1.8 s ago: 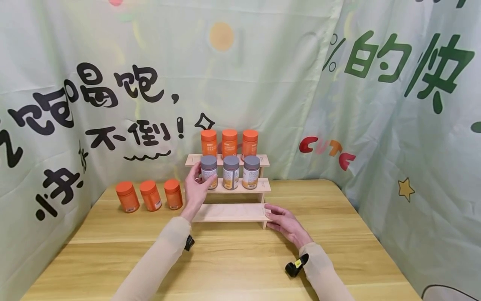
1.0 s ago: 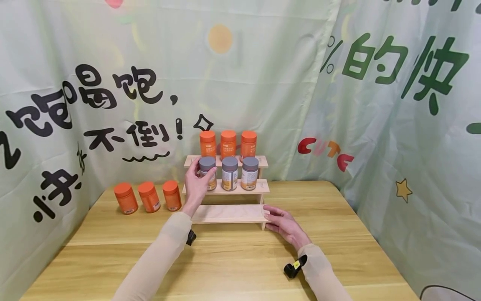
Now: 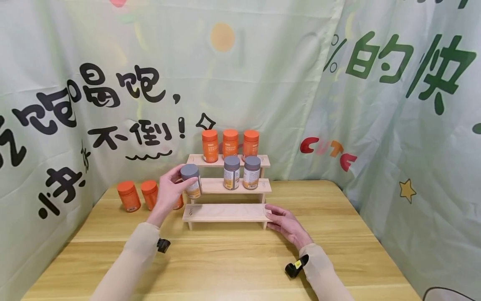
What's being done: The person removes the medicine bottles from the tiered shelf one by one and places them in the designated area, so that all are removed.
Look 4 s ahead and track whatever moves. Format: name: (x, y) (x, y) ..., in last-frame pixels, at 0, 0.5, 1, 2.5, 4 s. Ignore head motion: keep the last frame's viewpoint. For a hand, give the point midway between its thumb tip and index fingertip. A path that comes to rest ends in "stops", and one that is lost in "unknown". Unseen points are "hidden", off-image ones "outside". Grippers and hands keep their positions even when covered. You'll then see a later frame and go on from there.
gray-lidded medicine bottle: (192, 181) (171, 190) (154, 199) (169, 209) (168, 209)
left hand: (196, 171) (173, 180) (155, 190) (171, 202) (163, 187)

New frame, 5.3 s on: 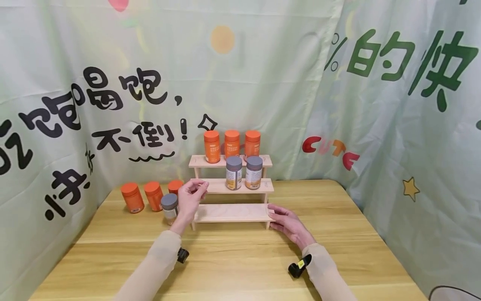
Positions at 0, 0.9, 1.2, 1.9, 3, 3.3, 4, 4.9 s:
gray-lidded medicine bottle: (234, 173) (234, 173) (234, 173) (234, 173) (234, 173) (233, 174) (227, 179) (205, 181)
left hand: (210, 184) (226, 174) (230, 170) (236, 165) (240, 162) (239, 163) (232, 166) (209, 168)

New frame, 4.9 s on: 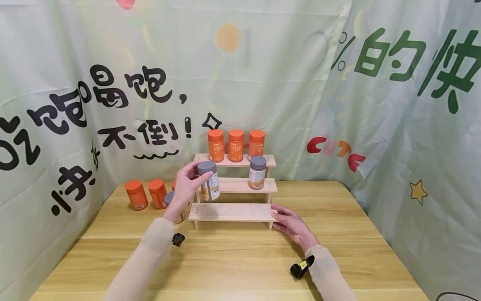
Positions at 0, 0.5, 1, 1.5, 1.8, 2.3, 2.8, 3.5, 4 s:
gray-lidded medicine bottle: (208, 181) (194, 185) (177, 188) (160, 192) (152, 194) (150, 203) (151, 207) stops
left hand: (212, 168) (197, 172) (178, 176) (159, 180) (152, 182) (151, 193) (151, 199) stops

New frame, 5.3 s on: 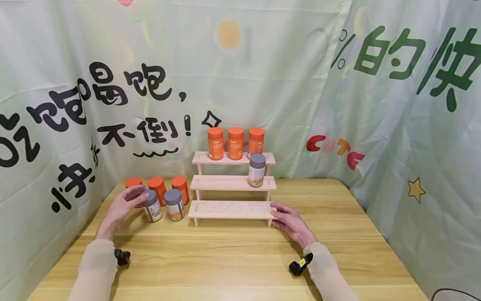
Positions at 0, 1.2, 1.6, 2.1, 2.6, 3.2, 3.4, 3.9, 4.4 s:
left hand: (147, 191) (183, 182) (205, 187) (216, 183) (234, 183) (241, 175) (246, 174) (259, 171) (262, 169)

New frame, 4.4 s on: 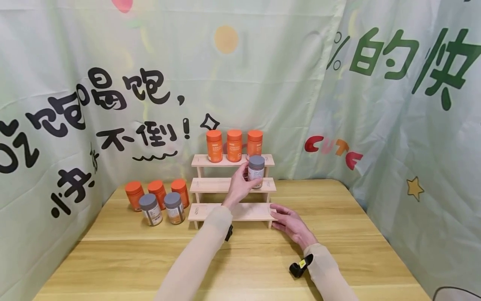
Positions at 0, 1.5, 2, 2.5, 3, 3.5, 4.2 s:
gray-lidded medicine bottle: (256, 171) (236, 177) (221, 181) (203, 184) (187, 186) (166, 186) (137, 184)
left hand: (261, 170) (243, 175) (227, 181) (209, 183) (193, 185) (171, 184) (141, 182)

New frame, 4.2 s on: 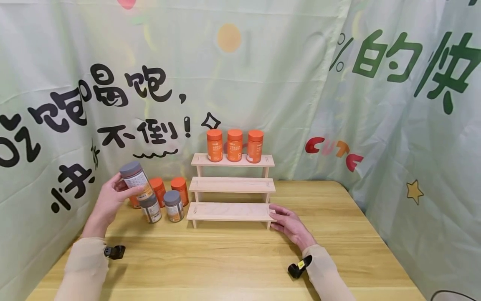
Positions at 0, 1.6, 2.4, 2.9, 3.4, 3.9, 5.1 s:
gray-lidded medicine bottle: (137, 181) (125, 205) stops
left hand: (141, 180) (125, 202) (130, 206) (127, 207) (126, 205) (122, 188) (164, 169)

